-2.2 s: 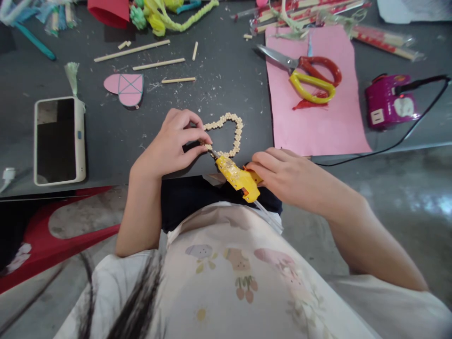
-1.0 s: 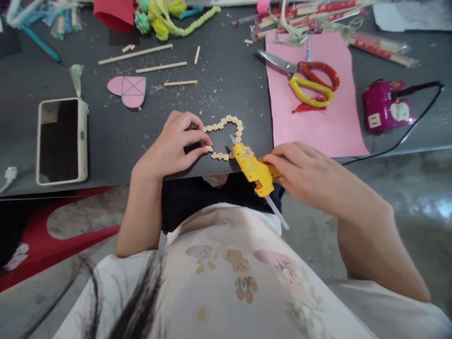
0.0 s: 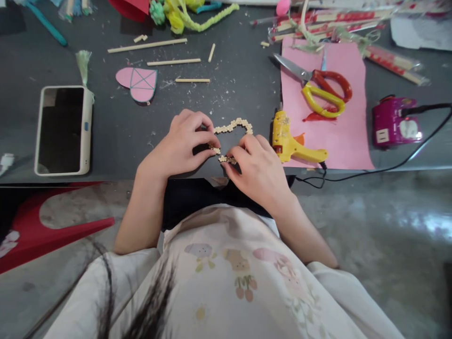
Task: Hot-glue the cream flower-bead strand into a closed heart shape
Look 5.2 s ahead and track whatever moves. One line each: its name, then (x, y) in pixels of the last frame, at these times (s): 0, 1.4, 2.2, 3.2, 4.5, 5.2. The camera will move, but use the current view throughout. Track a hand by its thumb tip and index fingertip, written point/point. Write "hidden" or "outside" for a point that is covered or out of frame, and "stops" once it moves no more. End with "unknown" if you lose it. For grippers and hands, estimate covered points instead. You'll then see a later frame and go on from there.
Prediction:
left hand: (219, 152)/(219, 148) (218, 149)/(221, 148) (220, 155)/(217, 150) (204, 165)/(205, 148) (211, 164)/(210, 129) (205, 162)/(209, 129)
right hand: (228, 160)/(229, 159) (227, 157)/(227, 156) (229, 155)/(229, 159) (265, 159)/(253, 149) (256, 152)/(247, 135) (262, 154)/(253, 138)

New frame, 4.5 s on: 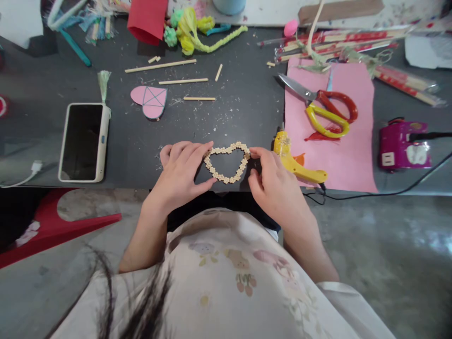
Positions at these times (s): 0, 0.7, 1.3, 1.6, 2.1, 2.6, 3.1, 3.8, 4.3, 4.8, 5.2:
left hand: (212, 177)/(213, 146) (206, 176)/(212, 146) (199, 173)/(204, 148) (196, 171)/(201, 150) (194, 171)/(199, 152) (195, 172)/(201, 154) (194, 173)/(201, 157) (194, 171)/(204, 159) (199, 169)/(209, 163) stops
right hand: (255, 171)/(248, 153) (260, 174)/(253, 158) (270, 174)/(265, 171) (271, 175)/(267, 173) (267, 177)/(264, 177) (249, 191)/(237, 185) (246, 195)/(226, 181) (253, 192)/(245, 194) (255, 187)/(254, 193) stops

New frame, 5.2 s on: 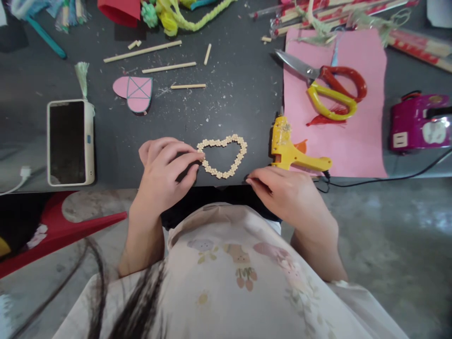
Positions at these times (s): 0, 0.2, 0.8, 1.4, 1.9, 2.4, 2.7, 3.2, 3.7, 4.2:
left hand: (194, 165)/(203, 158) (191, 163)/(200, 156) (185, 162)/(191, 162) (186, 160)/(192, 162) (185, 162)/(192, 162) (187, 166)/(194, 167) (207, 176)/(216, 173) (230, 180)/(235, 169) (222, 176)/(221, 166) (227, 176)/(218, 162)
right hand: (253, 179)/(253, 186) (252, 179)/(252, 186) (252, 178)/(252, 183) (254, 179)/(254, 183) (256, 178)/(258, 185) (263, 182)/(259, 183) (264, 177)/(255, 171) (263, 171)/(246, 159) (267, 173)/(263, 173) (259, 174)/(262, 178)

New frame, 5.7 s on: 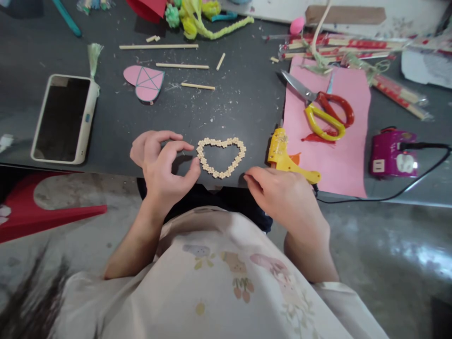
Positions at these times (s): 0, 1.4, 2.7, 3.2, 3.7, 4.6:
left hand: (194, 159)/(192, 153) (222, 127)/(226, 132) (230, 137)/(235, 142) (232, 136)/(237, 139) (214, 132)/(211, 137) (196, 165)/(195, 173)
right hand: (252, 177)/(252, 181) (238, 162)/(247, 165) (235, 156)/(246, 159) (234, 153)/(246, 158) stops

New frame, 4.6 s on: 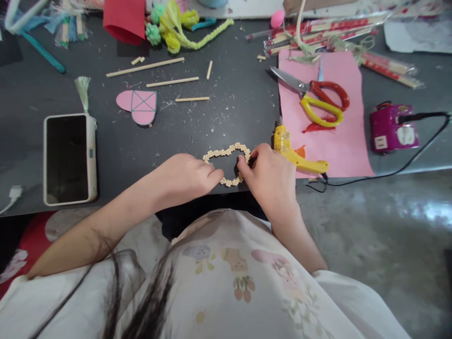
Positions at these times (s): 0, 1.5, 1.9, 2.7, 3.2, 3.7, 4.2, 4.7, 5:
left hand: (207, 177)/(206, 185) (240, 145)/(235, 147) (239, 143)/(236, 146) (240, 145)/(233, 145) (236, 146)/(234, 145) (240, 144)/(235, 146) (240, 146)/(235, 147) (239, 147)/(235, 147) (237, 143)/(234, 145)
right hand: (243, 156)/(252, 158) (239, 153)/(245, 149) (242, 149)/(244, 154) (240, 148)/(242, 153) (236, 151)/(242, 155) stops

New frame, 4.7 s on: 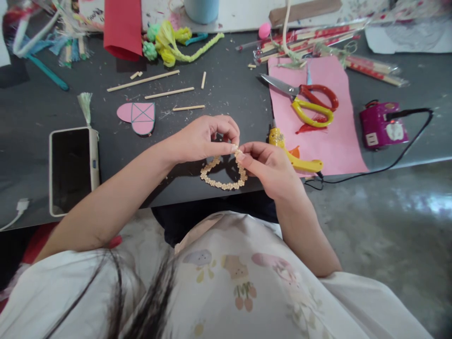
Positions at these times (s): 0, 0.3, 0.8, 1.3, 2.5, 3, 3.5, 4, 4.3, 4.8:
cream flower-bead heart: (225, 169) (225, 168) (225, 168) (225, 168) (225, 168) (227, 166) (227, 166) (228, 164) (228, 162) (234, 146)
left hand: (235, 151)/(232, 151) (233, 148)/(230, 149) (233, 148)/(228, 150) (234, 149)/(227, 148) (232, 146)/(226, 146) (228, 129)/(227, 138) (228, 155)/(221, 153) (228, 154)/(222, 154) (225, 162)/(218, 157) (232, 139)/(226, 137)
right hand: (231, 157)/(236, 158) (233, 154)/(237, 156) (234, 153)/(237, 155) (232, 153)/(238, 156) (235, 152)/(237, 156) (237, 151)/(240, 155) (240, 153)/(241, 155) (239, 162)/(240, 164) (240, 163)/(240, 161) (246, 167)/(240, 148)

